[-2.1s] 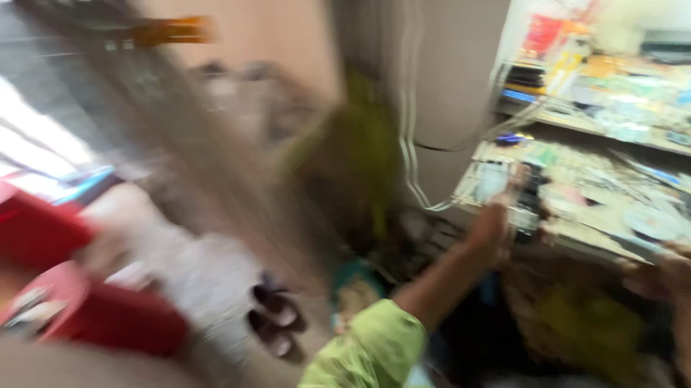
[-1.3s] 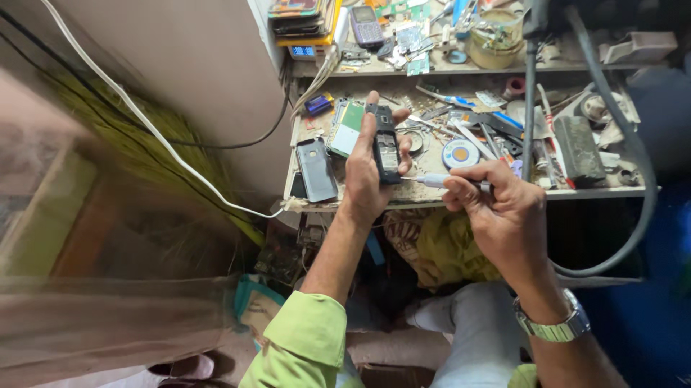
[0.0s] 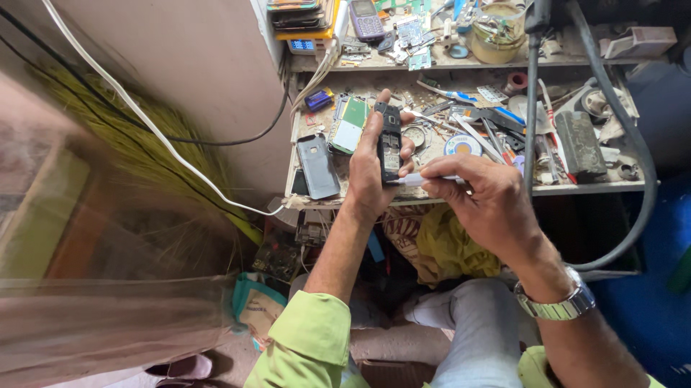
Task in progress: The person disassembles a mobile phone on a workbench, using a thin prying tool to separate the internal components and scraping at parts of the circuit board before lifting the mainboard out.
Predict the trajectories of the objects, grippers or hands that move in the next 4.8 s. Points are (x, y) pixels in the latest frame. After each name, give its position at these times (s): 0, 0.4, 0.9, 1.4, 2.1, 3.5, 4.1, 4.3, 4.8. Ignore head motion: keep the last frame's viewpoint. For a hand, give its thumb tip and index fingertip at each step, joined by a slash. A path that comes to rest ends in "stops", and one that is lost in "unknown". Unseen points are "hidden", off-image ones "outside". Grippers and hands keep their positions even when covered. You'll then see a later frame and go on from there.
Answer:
black mobile phone body: (389, 142) (424, 148) (451, 152) (466, 154) stops
small white-handled screwdriver: (426, 179) (460, 186) (485, 190) (502, 189) stops
left hand: (371, 115)/(384, 91) (412, 119)/(425, 95) (442, 124)/(456, 104) (457, 125)/(472, 107) stops
right hand: (426, 184)/(428, 173) (459, 196)/(459, 181) (481, 200)/(483, 179) (497, 193)/(493, 173) (495, 193)/(491, 175) (504, 200)/(496, 189) (495, 193)/(496, 178) (491, 195)/(496, 171) (493, 200)/(495, 180)

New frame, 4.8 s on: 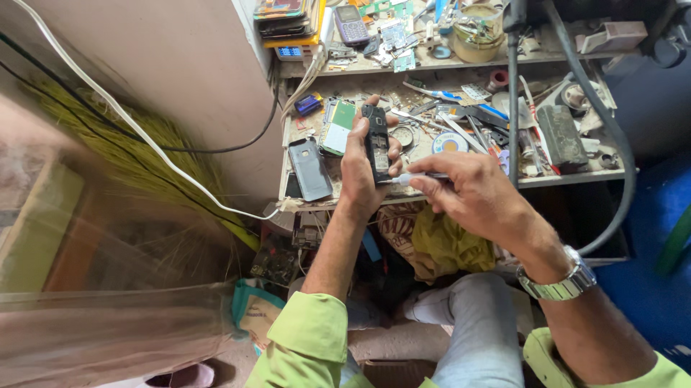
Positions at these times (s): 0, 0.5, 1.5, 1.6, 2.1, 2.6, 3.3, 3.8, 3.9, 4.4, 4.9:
black mobile phone body: (377, 143) (376, 143) (375, 143) (375, 143) (384, 135) (424, 152) (374, 181) (361, 253) (368, 252) (369, 269) (376, 255)
small white-handled screwdriver: (412, 177) (414, 175) (412, 174) (415, 170) (457, 157) (467, 154) (474, 129) (480, 138) stops
thin metal prying spatula: (421, 122) (421, 122) (421, 122) (421, 122) (421, 122) (421, 122) (421, 122) (421, 122) (421, 122) (414, 120) (431, 83)
left hand: (361, 121)/(373, 97) (361, 120)/(373, 96) (359, 119)/(372, 96) (359, 120)/(371, 96) (404, 141)/(380, 91) (410, 163)/(428, 108) (368, 148)/(387, 147) (366, 225)/(370, 229) (382, 233)/(372, 224) (392, 261)/(372, 230) (400, 247)/(379, 214)
right hand: (410, 188)/(408, 168) (412, 187)/(408, 165) (417, 183)/(408, 174) (421, 182)/(413, 172) (452, 162)/(452, 144) (454, 159)/(455, 142) (466, 140)/(484, 140) (516, 134)/(517, 131) (496, 136)/(493, 127) (436, 124)/(437, 122) (448, 100)/(454, 94)

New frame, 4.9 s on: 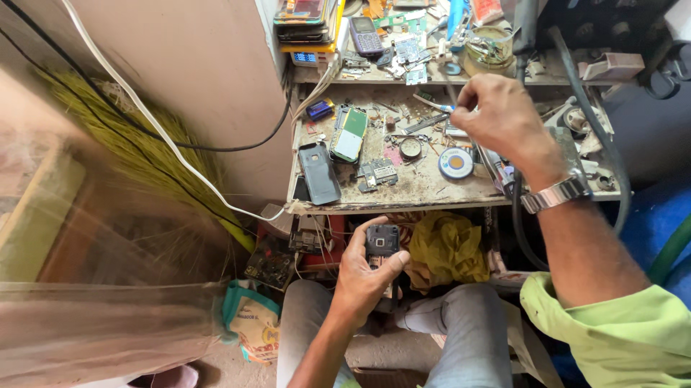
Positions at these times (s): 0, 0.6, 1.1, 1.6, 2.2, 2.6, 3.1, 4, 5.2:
black mobile phone body: (383, 262) (390, 238) (406, 174) (401, 173) (402, 172) (403, 171) (403, 173) (398, 172) (388, 165)
thin metal prying spatula: (453, 99) (522, 65) (507, 136) (504, 140) (499, 130) (498, 133) (504, 134) (506, 146) (490, 205)
left hand: (408, 256)/(387, 222) (397, 219)/(401, 199) (425, 167)/(402, 129) (413, 160)/(396, 130) (413, 160)/(395, 132) (416, 161)/(396, 130) (419, 163)/(396, 131) (412, 154)/(389, 130) (395, 145)/(377, 129)
right hand: (459, 116)/(465, 110) (507, 66)/(516, 58) (474, 141)/(488, 134) (460, 142)/(474, 138) (455, 133)/(467, 133) (455, 133)/(467, 135) (453, 135)/(466, 137) (460, 139)/(467, 143) (439, 199)/(448, 198)

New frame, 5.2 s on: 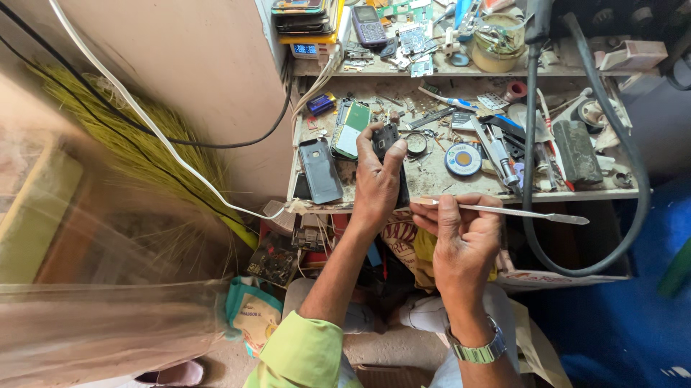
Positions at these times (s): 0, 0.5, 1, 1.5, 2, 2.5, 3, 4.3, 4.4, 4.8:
black mobile phone body: (392, 164) (397, 169) (400, 172) (401, 173) (406, 177) stops
thin metal prying spatula: (502, 210) (508, 208) (503, 137) (503, 135) (503, 142) (503, 128) (498, 144) (510, 134) stops
left hand: (400, 142)/(381, 126) (406, 150)/(390, 124) (415, 162)/(402, 128) (418, 163)/(403, 128) (422, 169)/(407, 135) (418, 164)/(406, 132) (422, 167)/(409, 135) (414, 165)/(406, 132) (415, 165)/(406, 131) (421, 171)/(408, 132)
right hand: (446, 200)/(456, 199) (453, 191)/(458, 192) (456, 131)/(458, 131) (453, 130)/(455, 129) (438, 136)/(449, 141) (452, 128)/(452, 130) (436, 138)/(446, 143) (446, 130)/(454, 132) (444, 129)/(452, 132) (452, 132)/(458, 132)

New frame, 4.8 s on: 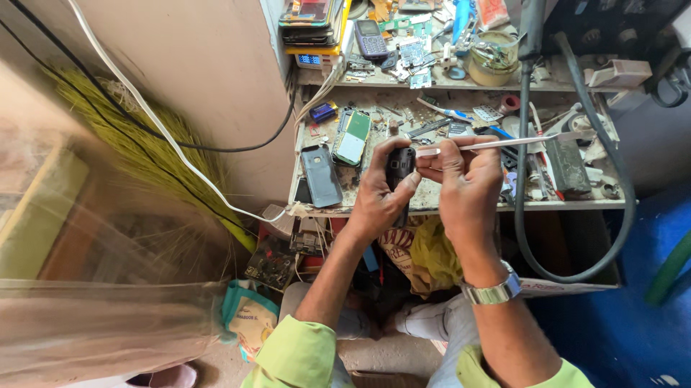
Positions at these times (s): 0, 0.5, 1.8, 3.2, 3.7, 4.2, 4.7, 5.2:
thin metal prying spatula: (504, 143) (516, 156) (505, 166) (498, 174) (507, 164) (504, 164) (503, 167) (480, 188)
left hand: (416, 177)/(404, 140) (420, 177)/(399, 125) (413, 175)/(400, 134) (420, 177)/(400, 139) (419, 174)/(401, 141) (409, 170)/(403, 141) (413, 173)/(401, 139) (421, 179)/(397, 142)
right hand: (446, 141)/(452, 142) (454, 148)/(459, 147) (441, 157)/(454, 158) (435, 157)/(447, 164) (437, 153)/(447, 160) (434, 152)/(442, 155) (439, 154)/(447, 156) (425, 165)/(440, 168)

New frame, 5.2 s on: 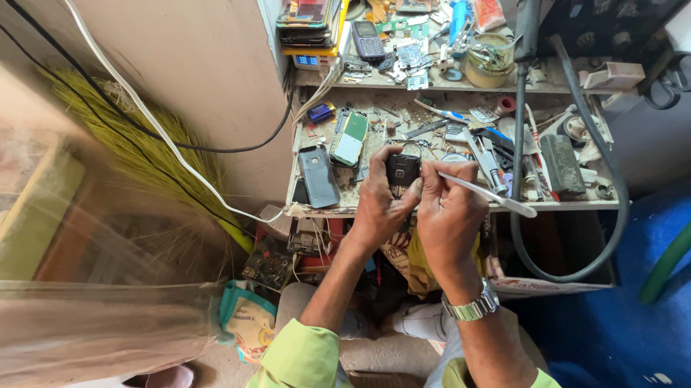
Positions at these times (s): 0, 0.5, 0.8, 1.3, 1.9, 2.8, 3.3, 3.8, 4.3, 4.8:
black mobile phone body: (402, 186) (397, 186) (392, 187) (390, 180) (389, 177) (384, 178) (382, 174) (379, 175) (386, 174) (423, 169)
thin metal prying spatula: (478, 190) (499, 171) (494, 167) (497, 198) (486, 233) (480, 225) (474, 223) (470, 240) (460, 263) (525, 227)
left hand: (420, 180)/(396, 143) (410, 173)/(398, 142) (397, 171)/(408, 142) (398, 159)/(390, 137) (402, 159)/(383, 136) (398, 157)/(375, 138) (393, 152)/(369, 135) (354, 150)/(379, 134) (375, 153)/(376, 132) (397, 161)/(394, 131)
right hand: (424, 166)/(439, 170) (443, 157)/(447, 159) (436, 152)/(439, 153) (439, 185)/(444, 186) (426, 216)/(431, 218) (417, 210)/(427, 215) (414, 205)/(424, 210) (408, 214)/(416, 216) (425, 214)/(429, 203) (470, 182)/(464, 181)

